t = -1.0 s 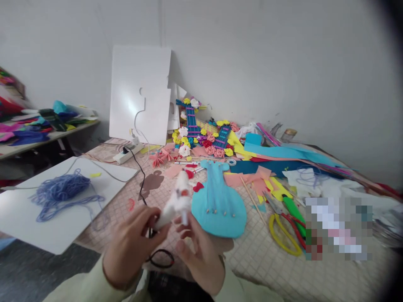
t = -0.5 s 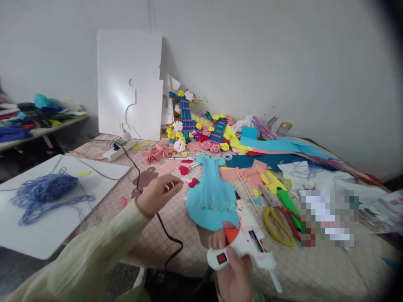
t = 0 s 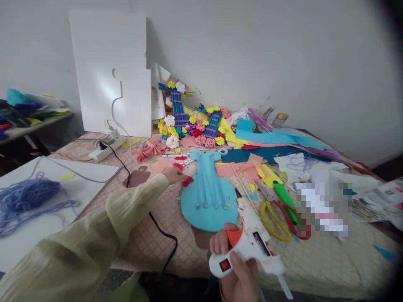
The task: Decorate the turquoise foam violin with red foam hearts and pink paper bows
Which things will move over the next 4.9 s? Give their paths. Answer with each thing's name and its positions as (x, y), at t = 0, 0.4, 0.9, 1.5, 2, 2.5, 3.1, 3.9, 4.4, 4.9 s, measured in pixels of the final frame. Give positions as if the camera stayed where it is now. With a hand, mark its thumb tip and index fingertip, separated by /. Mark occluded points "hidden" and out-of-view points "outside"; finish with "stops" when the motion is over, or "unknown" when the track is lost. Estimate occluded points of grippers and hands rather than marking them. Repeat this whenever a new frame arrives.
white hot glue gun: (253, 237) (254, 232) (253, 231) (254, 227) (264, 164) (230, 168) (231, 168) (230, 169) (229, 170) (228, 171)
red foam cutout: (188, 181) (187, 181) (187, 181) (189, 174) (201, 163) (206, 173) (209, 176) stops
left hand: (188, 177)/(179, 181) (188, 179)/(182, 182) (187, 182)/(184, 183) (189, 174)/(185, 178) (202, 164)/(197, 168) (206, 176)/(204, 179) (205, 178)/(206, 181) (207, 177)/(204, 181) (208, 179)/(206, 182) (208, 180)/(206, 184)
right hand: (235, 254)/(231, 231) (237, 246)/(229, 227) (236, 244)/(231, 226) (241, 237)/(231, 223) (248, 173)/(241, 170) (212, 177)/(217, 172) (212, 179)/(217, 173) (212, 180)/(216, 174) stops

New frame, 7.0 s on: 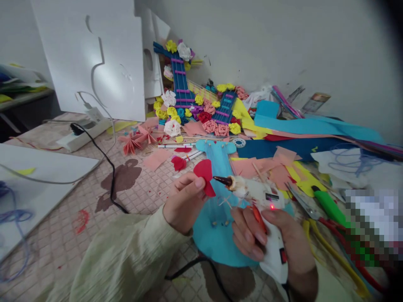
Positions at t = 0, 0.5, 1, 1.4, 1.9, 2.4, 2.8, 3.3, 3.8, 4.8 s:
white hot glue gun: (264, 201) (265, 202) (266, 201) (264, 202) (264, 202) (263, 202) (264, 202) (265, 203) (285, 206) (189, 193)
red foam cutout: (205, 177) (205, 178) (205, 178) (206, 179) (206, 179) (206, 179) (206, 178) (206, 179) (206, 175) outside
right hand: (263, 214)/(271, 248) (264, 215)/(272, 250) (264, 215)/(274, 252) (261, 216)/(273, 253) (262, 217)/(274, 254) (261, 216)/(273, 252) (261, 215)/(273, 251) (262, 215)/(275, 251) (292, 212)/(297, 250) unknown

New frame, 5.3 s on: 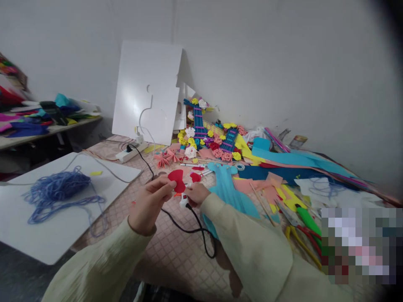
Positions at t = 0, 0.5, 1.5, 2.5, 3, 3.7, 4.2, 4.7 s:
red foam cutout: (177, 180) (214, 194) (231, 200) (213, 201) stops
wooden stick: (257, 198) (257, 198) (257, 198) (270, 188) (256, 170) (233, 182) stops
left hand: (176, 183)/(174, 188) (214, 195)/(209, 199) (232, 201)/(228, 207) (214, 202)/(211, 205) stops
right hand: (180, 189)/(188, 197) (218, 205)/(214, 199) (258, 212)/(255, 212) (282, 209)/(279, 208) (251, 184)/(249, 181) (223, 196)/(219, 196) stops

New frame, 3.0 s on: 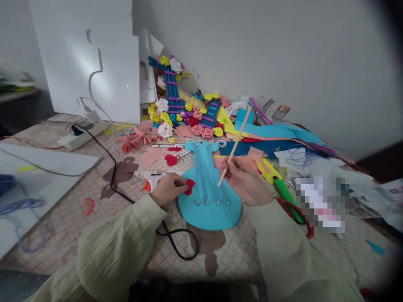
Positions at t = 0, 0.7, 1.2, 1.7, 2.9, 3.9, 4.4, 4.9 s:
red foam cutout: (188, 187) (188, 187) (189, 187) (189, 187) (202, 184) (204, 188) (200, 187) (200, 186)
wooden stick: (234, 147) (209, 163) (208, 163) (209, 162) (242, 173) stops
left hand: (188, 186)/(186, 190) (187, 187)/(187, 189) (188, 187)/(188, 190) (187, 186)/(187, 189) (200, 184)/(197, 188) (202, 188)/(200, 194) (199, 186)/(196, 192) (198, 186)/(195, 192)
right hand: (228, 164)/(225, 161) (197, 181)/(192, 181) (197, 180)/(191, 181) (198, 180)/(193, 180) (210, 183)/(209, 185) (206, 193)/(204, 194) (209, 190)/(206, 189) (217, 182)/(211, 184)

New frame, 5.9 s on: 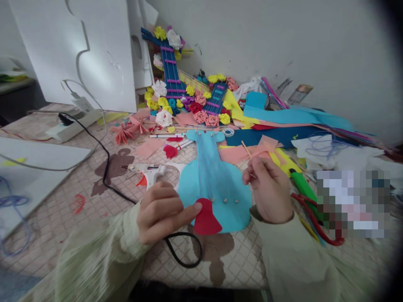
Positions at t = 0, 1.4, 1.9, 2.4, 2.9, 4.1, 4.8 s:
red foam cutout: hidden (210, 193) (207, 191) (205, 191) (206, 194) (203, 189) (208, 222)
right hand: (249, 162)/(248, 168) (210, 195)/(211, 200) (210, 197)/(210, 201) (210, 198)/(210, 201) (210, 198)/(210, 204) (217, 186)/(217, 194) (219, 170)/(218, 172)

